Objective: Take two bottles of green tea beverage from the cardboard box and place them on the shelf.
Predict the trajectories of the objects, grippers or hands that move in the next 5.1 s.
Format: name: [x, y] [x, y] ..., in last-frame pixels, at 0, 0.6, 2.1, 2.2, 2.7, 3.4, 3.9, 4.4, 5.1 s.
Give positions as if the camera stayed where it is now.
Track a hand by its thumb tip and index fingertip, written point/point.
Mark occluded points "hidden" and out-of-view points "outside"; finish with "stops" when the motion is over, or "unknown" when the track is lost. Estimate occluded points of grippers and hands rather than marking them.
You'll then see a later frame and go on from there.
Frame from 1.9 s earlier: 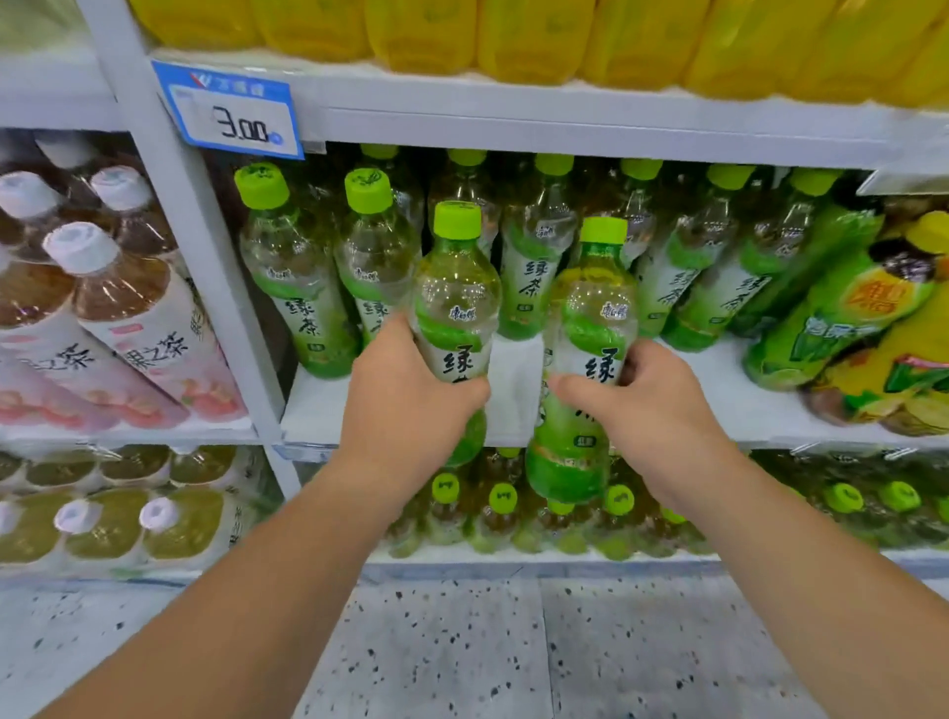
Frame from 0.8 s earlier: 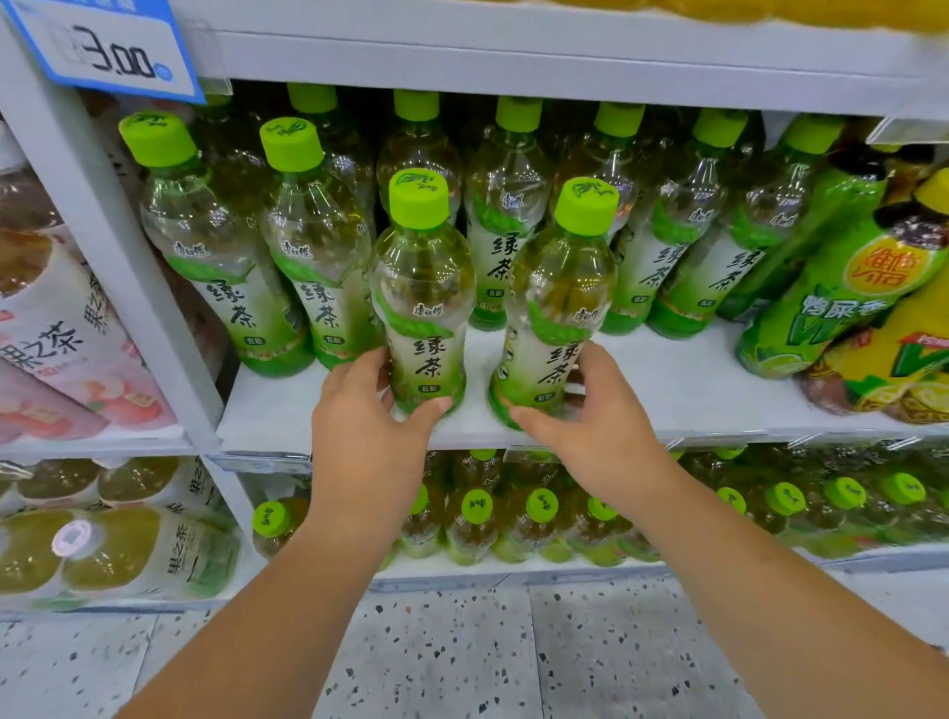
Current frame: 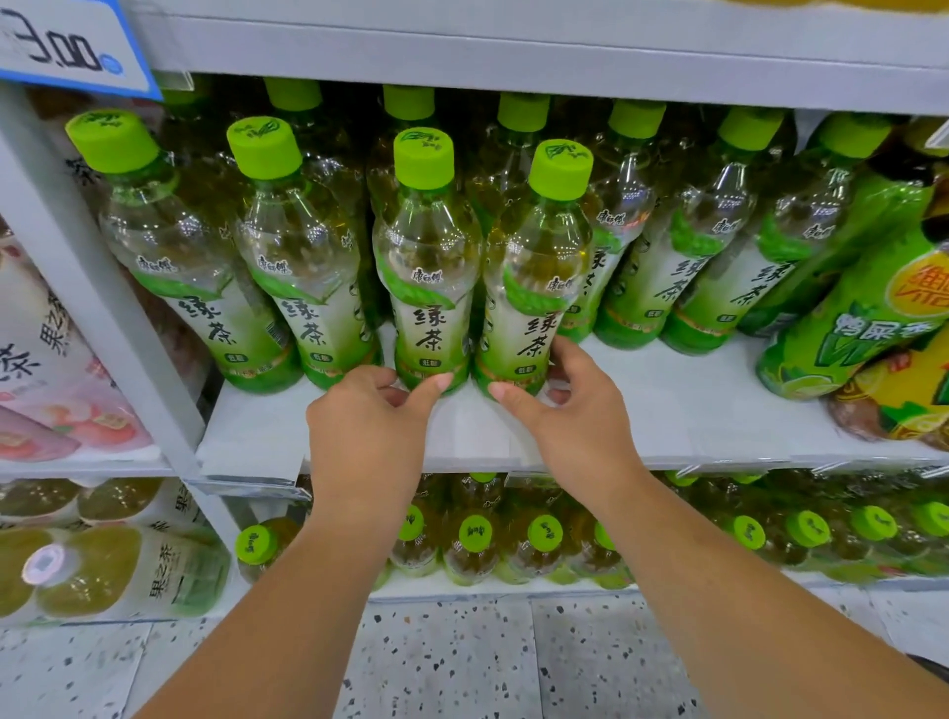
green tea bottle: [427, 270] [416, 267] [416, 302] stops
green tea bottle: [534, 279] [522, 277] [506, 292] stops
right hand: [493, 387]/[519, 334] [467, 380]/[518, 345] unknown

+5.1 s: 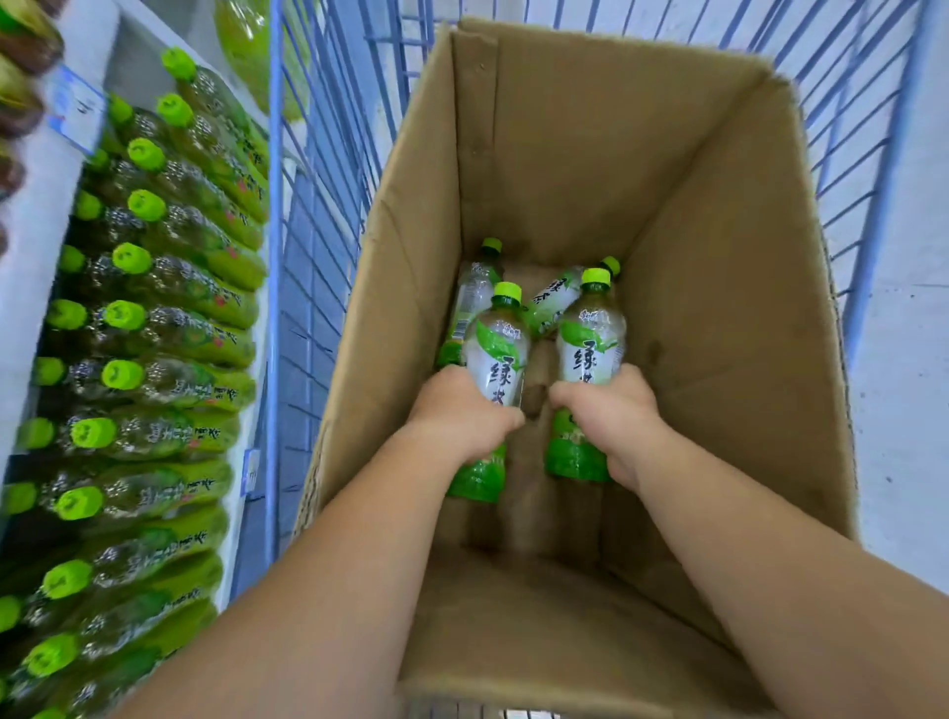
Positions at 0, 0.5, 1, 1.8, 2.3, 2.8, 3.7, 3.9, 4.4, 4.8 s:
green tea bottle: [491, 388] [470, 416] hidden outside outside outside outside outside outside outside
green tea bottle: [586, 374] [616, 369] [475, 474] outside outside outside outside outside outside outside
left hand: [521, 415]/[487, 400] [520, 429]/[460, 408] [248, 675]/[129, 667] outside outside outside outside outside outside outside
right hand: [546, 396]/[577, 380] [579, 422]/[601, 373] [445, 572]/[447, 480] outside outside outside outside outside outside outside

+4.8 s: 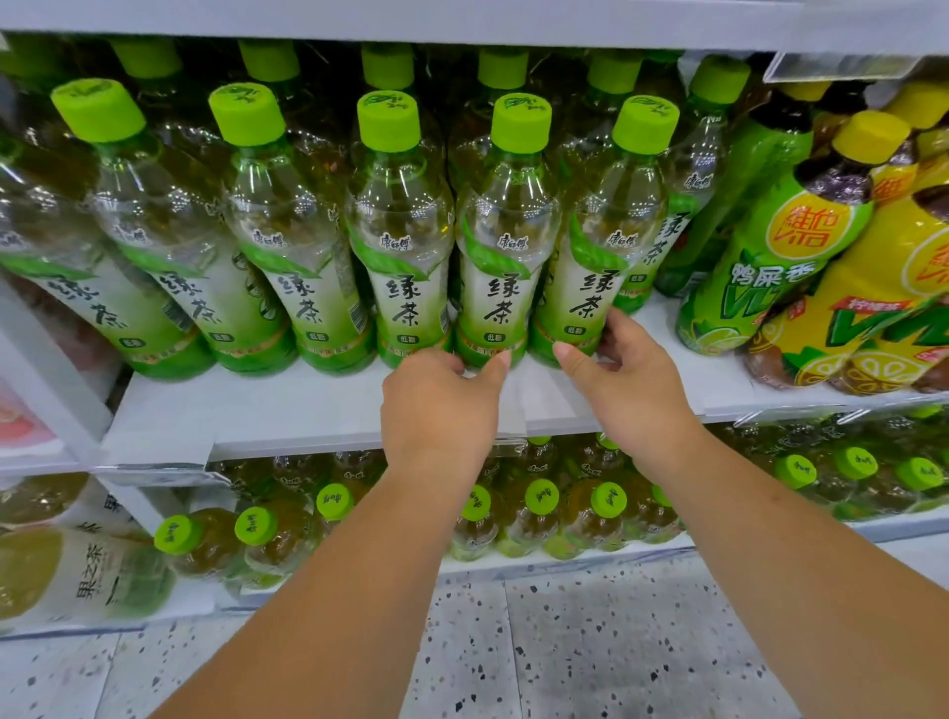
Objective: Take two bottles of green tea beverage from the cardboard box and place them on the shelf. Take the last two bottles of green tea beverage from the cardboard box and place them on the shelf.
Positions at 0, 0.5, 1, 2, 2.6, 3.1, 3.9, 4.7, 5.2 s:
green tea bottle: [504, 242] [507, 263] stops
left hand: [501, 342]/[469, 369] [488, 379]/[461, 366] [484, 603]/[464, 510] unknown
right hand: [555, 346]/[573, 305] [604, 394]/[614, 364] [716, 650]/[725, 588] unknown

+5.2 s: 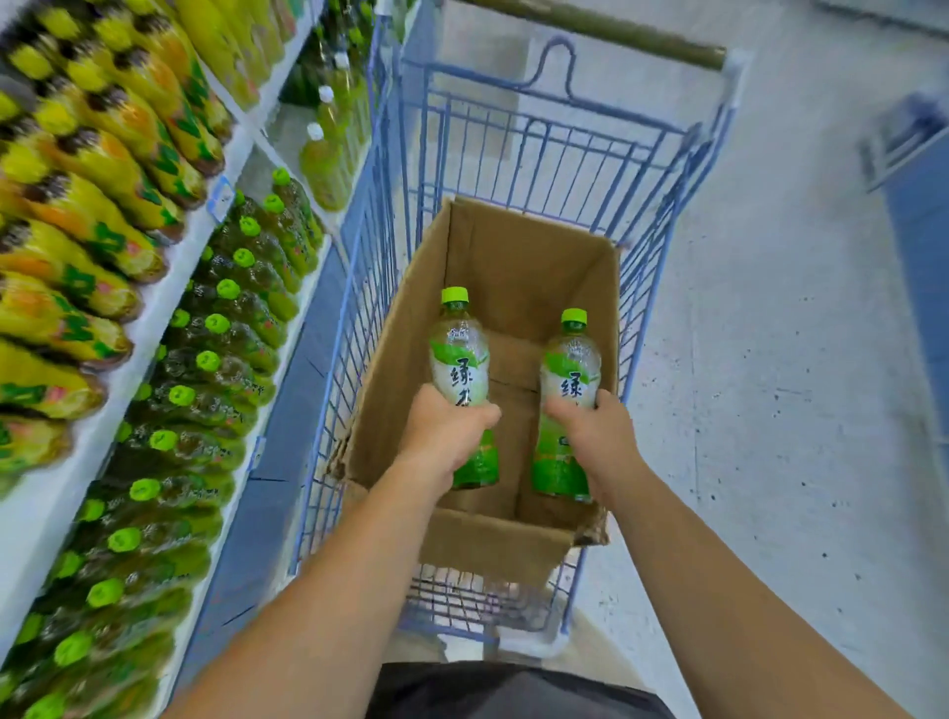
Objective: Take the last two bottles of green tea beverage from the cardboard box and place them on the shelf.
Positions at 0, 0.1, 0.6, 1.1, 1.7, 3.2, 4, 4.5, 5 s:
green tea bottle: [464, 387] [472, 387] [407, 419] outside outside outside outside outside outside
green tea bottle: [565, 403] [577, 409] [609, 440] [418, 702] outside outside outside outside hidden
left hand: [499, 412]/[472, 402] [507, 416]/[476, 400] [462, 491]/[431, 458] outside outside outside outside outside outside
right hand: [536, 402]/[553, 402] [549, 405]/[564, 403] [561, 440]/[579, 408] [361, 682]/[370, 621] outside outside outside outside outside

